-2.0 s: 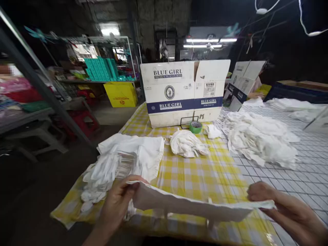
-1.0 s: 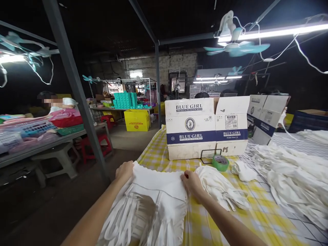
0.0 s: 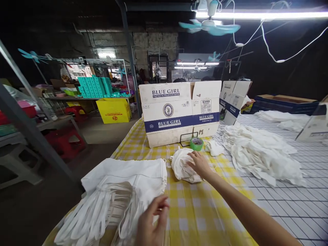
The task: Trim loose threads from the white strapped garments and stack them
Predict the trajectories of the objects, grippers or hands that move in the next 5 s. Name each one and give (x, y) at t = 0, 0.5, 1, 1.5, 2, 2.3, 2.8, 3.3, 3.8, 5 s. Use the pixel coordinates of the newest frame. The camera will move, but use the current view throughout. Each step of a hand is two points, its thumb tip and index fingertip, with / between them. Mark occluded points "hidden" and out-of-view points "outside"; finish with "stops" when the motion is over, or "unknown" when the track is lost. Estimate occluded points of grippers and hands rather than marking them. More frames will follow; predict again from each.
white strapped camisole: (186, 163) (202, 150) (238, 174) (224, 229) (224, 234) (242, 237) outside (256, 205) (259, 212) outside
left hand: (165, 208)/(167, 198) (201, 172)/(186, 158) (187, 169)/(188, 176) (196, 222)/(198, 211) (194, 239)/(193, 240) (215, 243)/(202, 238) outside (181, 184)/(170, 190) (186, 187)/(179, 192) (280, 241)/(253, 242)
right hand: (190, 162)/(188, 157) (211, 130)/(206, 129) (287, 130)/(278, 133) (248, 209)/(241, 204) (244, 209)/(242, 213) (294, 208)/(294, 215) outside outside outside outside

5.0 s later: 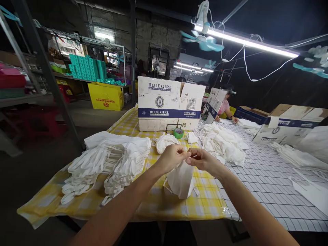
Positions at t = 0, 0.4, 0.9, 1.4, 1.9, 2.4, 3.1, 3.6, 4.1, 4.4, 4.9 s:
white strapped camisole: (181, 178) (184, 175) (203, 169) (203, 154) (202, 138) (208, 133) (180, 184) (177, 184) (177, 183) (176, 183) (179, 172)
left hand: (192, 154)/(184, 159) (192, 159)/(185, 165) (183, 178)/(183, 177) (170, 140)/(169, 142) (174, 119)/(166, 120) (175, 108)/(188, 79) (161, 167)/(159, 168) (161, 166)/(161, 166) (161, 167)/(160, 165) (159, 165)/(155, 166) (163, 159)/(161, 149)
right hand: (187, 160)/(191, 162) (204, 152)/(202, 152) (226, 139)/(227, 146) (249, 141)/(249, 147) (251, 133)/(252, 137) (283, 133)/(276, 121) (207, 173)/(208, 176) (180, 159)/(178, 159) (201, 168)/(205, 170) (200, 172)/(205, 176) (201, 163)/(202, 157)

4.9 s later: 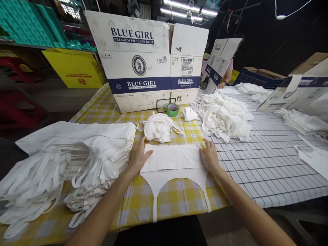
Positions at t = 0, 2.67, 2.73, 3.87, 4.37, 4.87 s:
white strapped camisole: (174, 163) (176, 159) (176, 160) (179, 161) (182, 161) (181, 161)
left hand: (152, 149)/(148, 137) (182, 166)/(180, 151) (175, 166)/(173, 152) (231, 227)/(227, 242) (233, 208)/(241, 224) (227, 204)/(236, 215)
right hand: (201, 148)/(202, 140) (234, 245)/outside (236, 245)/outside (244, 222)/(248, 233) (244, 202)/(230, 192) (233, 196)/(228, 197)

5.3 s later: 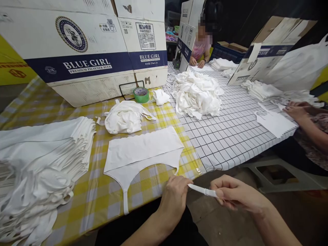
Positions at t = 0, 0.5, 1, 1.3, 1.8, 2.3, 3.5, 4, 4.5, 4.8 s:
left hand: (189, 185)/(196, 184) (202, 187)/(210, 202) (204, 210)/(214, 205) (170, 168)/(177, 161) (159, 152)/(161, 155) (161, 149)/(163, 151) (160, 150)/(161, 153) (162, 155)/(163, 151) (163, 171)/(165, 150) (126, 163)/(128, 147)
right hand: (215, 191)/(223, 203) (203, 191)/(193, 180) (201, 164)/(198, 163) (191, 159)/(190, 158) (175, 154)/(174, 154) (173, 151)/(165, 151) (166, 149)/(161, 152) (171, 154)/(165, 153) (190, 192)/(190, 181) (166, 210)/(166, 203)

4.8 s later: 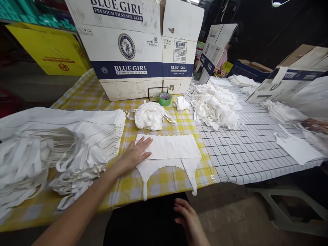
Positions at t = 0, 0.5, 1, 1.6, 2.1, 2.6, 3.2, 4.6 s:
white strapped camisole: (168, 152) (165, 154) (165, 155) (158, 161) (157, 159) (156, 156) (157, 155) (162, 153)
left hand: (151, 153)/(153, 140) (147, 159)/(150, 146) (147, 159)/(150, 146) outside (157, 220)/(162, 232) (153, 201)/(155, 215) (151, 203)/(153, 208) (156, 193)/(155, 203)
right hand: (179, 205)/(178, 199) (149, 231)/outside unknown

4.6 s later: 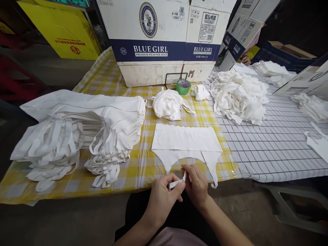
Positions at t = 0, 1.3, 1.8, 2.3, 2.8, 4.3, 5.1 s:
white strapped camisole: (187, 143) (185, 142) (186, 142) (188, 142) (189, 142) (197, 119) (189, 154)
left hand: (184, 182)/(183, 191) (175, 143)/(175, 145) (173, 144)/(173, 146) (167, 146)/(172, 140) (174, 135)/(176, 129) (164, 109)/(161, 108) (150, 177)/(157, 176)
right hand: (185, 173)/(181, 168) (184, 144)/(180, 145) (179, 144)/(174, 145) (187, 167)/(179, 157) (200, 160)/(195, 150) (236, 114)/(234, 116) (230, 167)/(224, 166)

